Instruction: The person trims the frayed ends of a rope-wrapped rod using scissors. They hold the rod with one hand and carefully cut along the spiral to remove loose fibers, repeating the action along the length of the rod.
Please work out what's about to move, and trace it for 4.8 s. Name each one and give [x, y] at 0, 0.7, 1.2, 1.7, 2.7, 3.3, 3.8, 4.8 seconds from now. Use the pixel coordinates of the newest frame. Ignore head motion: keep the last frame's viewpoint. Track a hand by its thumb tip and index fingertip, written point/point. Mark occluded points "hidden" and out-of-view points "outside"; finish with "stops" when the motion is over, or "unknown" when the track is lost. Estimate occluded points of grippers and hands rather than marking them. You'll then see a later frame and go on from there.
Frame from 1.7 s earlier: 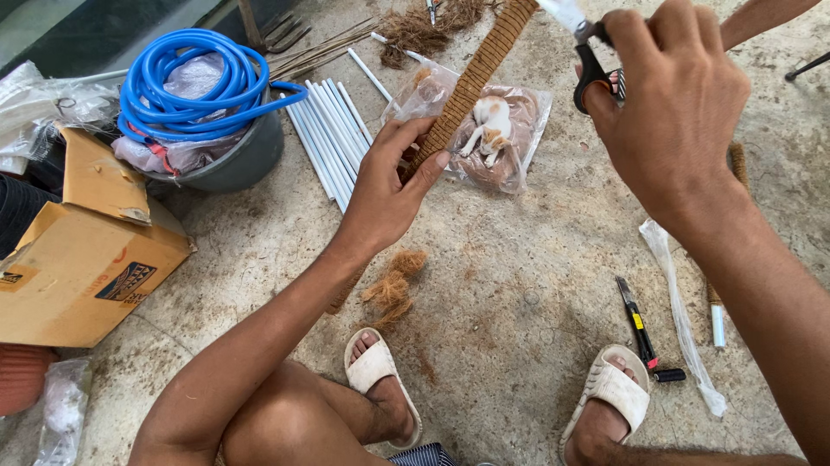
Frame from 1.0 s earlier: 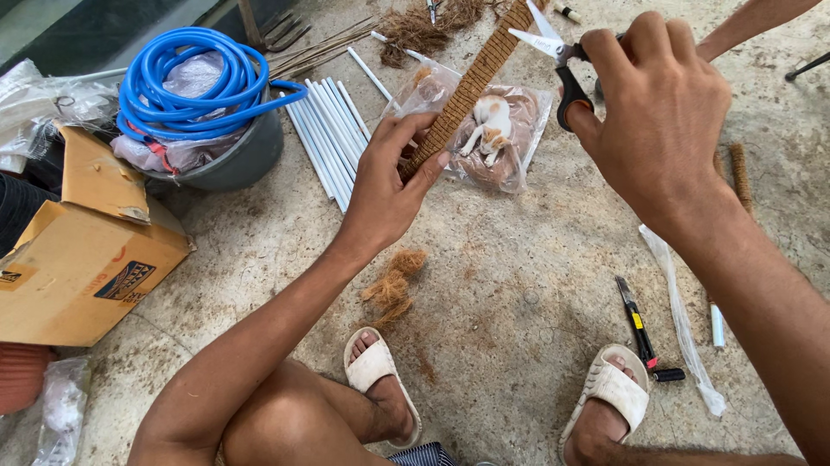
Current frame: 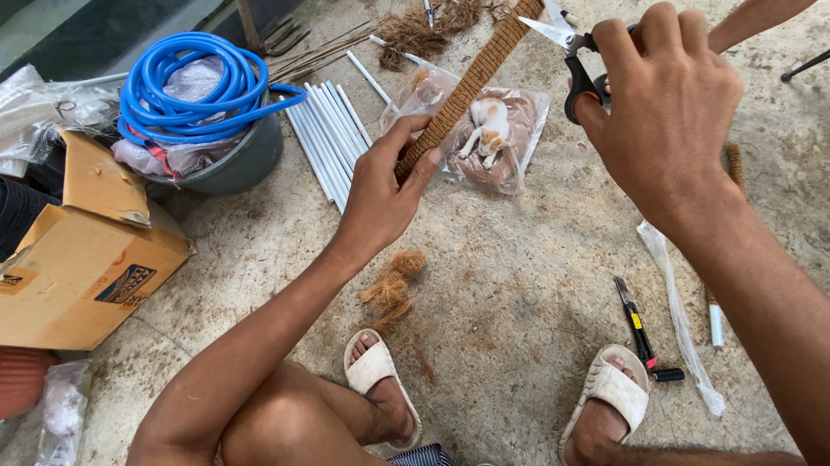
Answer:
brown coir-wrapped rod: [428, 142] [430, 143] [430, 140] [432, 142] [432, 142] [449, 137] stops
black-handled scissors: [576, 47] [583, 42] [594, 38] [592, 39] [581, 43] [573, 51] [578, 50] [575, 43]
left hand: [440, 156]/[432, 126] [444, 160]/[439, 122] [443, 159]/[436, 121] [447, 164]/[439, 123] [440, 161]/[435, 125] [443, 159]/[443, 128] [442, 161]/[443, 132] [440, 153]/[468, 147]
right hand: [589, 92]/[610, 44] [598, 83]/[619, 41] [612, 82]/[634, 42] [612, 75]/[626, 46] [604, 79]/[613, 52] [576, 91]/[605, 51] [598, 72]/[606, 52] [581, 82]/[611, 53]

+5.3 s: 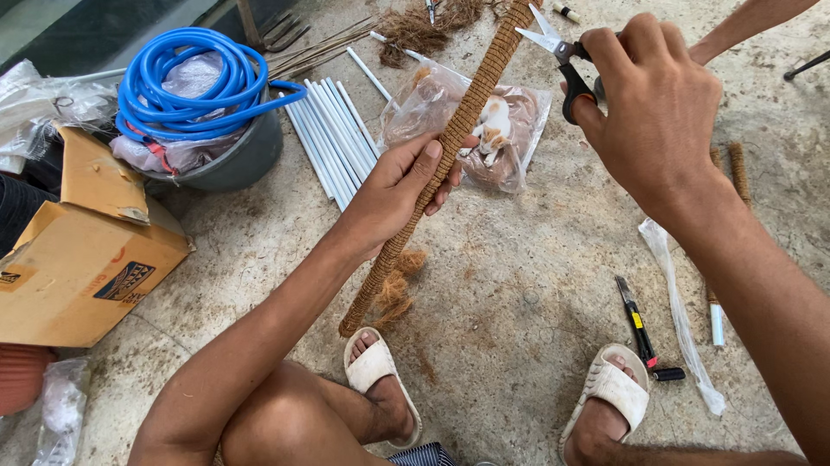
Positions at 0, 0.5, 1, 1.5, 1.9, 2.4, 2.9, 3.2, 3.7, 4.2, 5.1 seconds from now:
black-handled scissors: [565, 56] [572, 51] [576, 43] [577, 49] [569, 52] [560, 59] [572, 50] [582, 43] [580, 41] [590, 32] [513, 99]
right hand: [571, 90]/[595, 55] [588, 86]/[603, 55] [577, 84]/[609, 55] [589, 81]/[604, 57] [571, 87]/[599, 55] [563, 99]/[587, 66] [575, 87]/[597, 52] [608, 75]/[615, 47] [606, 73]/[614, 48] [601, 71]/[623, 42] [530, 124]/[539, 93]

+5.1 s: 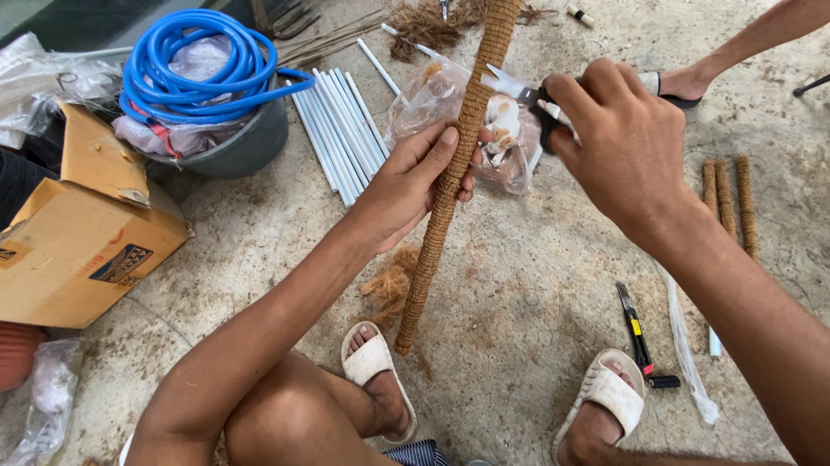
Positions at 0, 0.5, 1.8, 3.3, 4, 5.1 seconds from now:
brown coir-wrapped rod: [468, 132] [473, 139] [462, 138] [446, 138] stops
black-handled scissors: [530, 98] [532, 95] [528, 106] [496, 151] [500, 163] [496, 153]
left hand: [457, 137]/[492, 137] [463, 144]/[489, 149] [452, 132]/[489, 129] [431, 111]/[462, 102] [434, 111]/[467, 101] [437, 114]/[475, 104]
right hand: [546, 125]/[558, 93] [557, 135]/[564, 95] [552, 128]/[552, 92] [519, 181]/[515, 132] [518, 186]/[509, 141] [515, 181]/[512, 132]

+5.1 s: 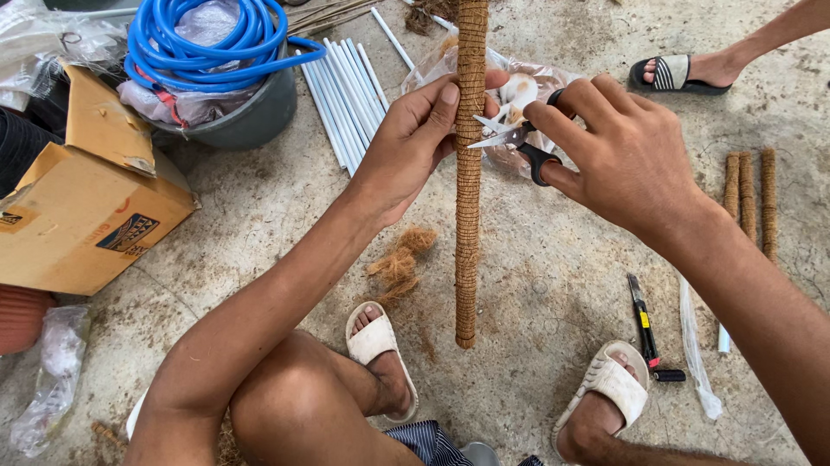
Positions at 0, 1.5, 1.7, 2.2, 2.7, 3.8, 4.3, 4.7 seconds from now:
brown coir-wrapped rod: [469, 119] [458, 112] [444, 100] [422, 89] [419, 86] [417, 81] stops
black-handled scissors: [517, 136] [531, 120] [522, 139] [518, 161] [526, 137] [548, 154] [520, 200] [526, 187]
left hand: [458, 91]/[499, 82] [441, 81]/[476, 70] [429, 68]/[450, 70] [397, 56]/[430, 51] [394, 53]/[428, 55] [393, 47]/[403, 29] [393, 51]/[405, 41] [396, 55]/[404, 44]
right hand: [536, 166]/[536, 114] [546, 152]/[550, 103] [531, 178]/[528, 134] [544, 190]/[532, 132] [544, 169]/[544, 122] [532, 208]/[535, 175] [553, 231]/[533, 172] [559, 215]/[540, 166]

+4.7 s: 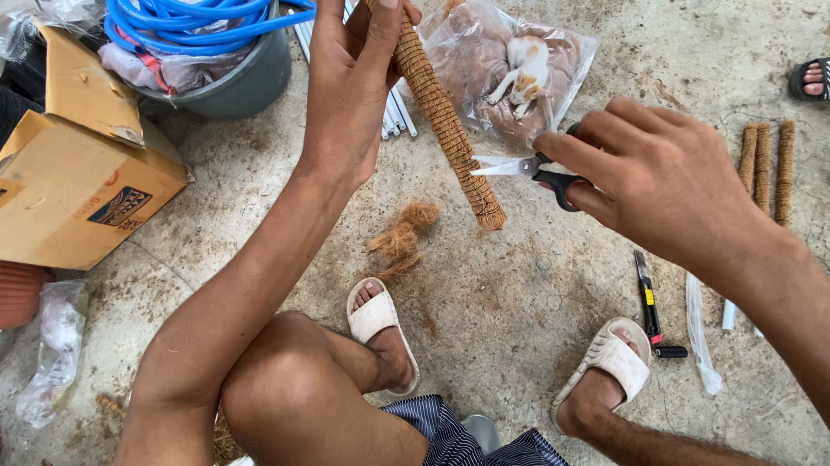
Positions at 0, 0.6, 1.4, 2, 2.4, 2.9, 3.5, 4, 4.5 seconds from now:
brown coir-wrapped rod: [410, 52] [409, 60] [409, 58] [405, 58] [408, 61] [412, 61] [416, 67] stops
black-handled scissors: [532, 167] [536, 197] [543, 173] [533, 179] [520, 191] [517, 196] [511, 200] [519, 191] [520, 195]
left hand: [391, 15]/[400, 4] [390, 15]/[388, 11] [392, 14]/[395, 10] [390, 15]/[391, 10] [395, 15]/[398, 3] [399, 17]/outside [406, 21]/outside [415, 21]/[414, 7] [424, 37]/outside
right hand: [567, 197]/[548, 144] [582, 219]/[545, 164] [585, 195]/[557, 142] [574, 207]/[547, 150] [558, 221]/[534, 168] [551, 227]/[526, 176] [550, 225]/[520, 177] [556, 222]/[531, 162] [567, 191]/[528, 168]

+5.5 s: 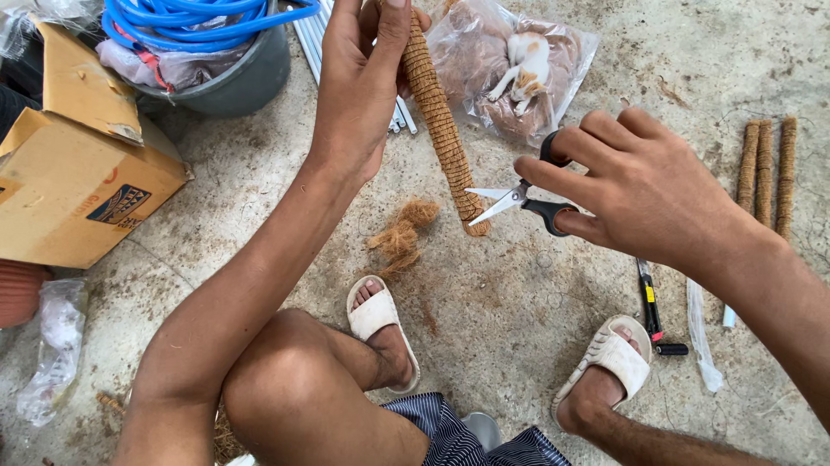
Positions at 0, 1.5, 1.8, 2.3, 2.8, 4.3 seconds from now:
brown coir-wrapped rod: [415, 57] [414, 49] [406, 47] [400, 47] [399, 43] [403, 64]
black-handled scissors: [520, 195] [526, 217] [515, 227] [525, 218] [513, 216] [511, 198]
left hand: [398, 10]/[415, 3] [372, 4]/[388, 6] [363, 3]/[383, 12] [355, 1]/[373, 1] outside/[372, 1] [397, 13]/outside
right hand: [563, 227]/[523, 165] [535, 254]/[519, 191] [540, 260]/[514, 205] [521, 272]/[516, 199] [511, 247]/[511, 199] [541, 228]/[524, 164]

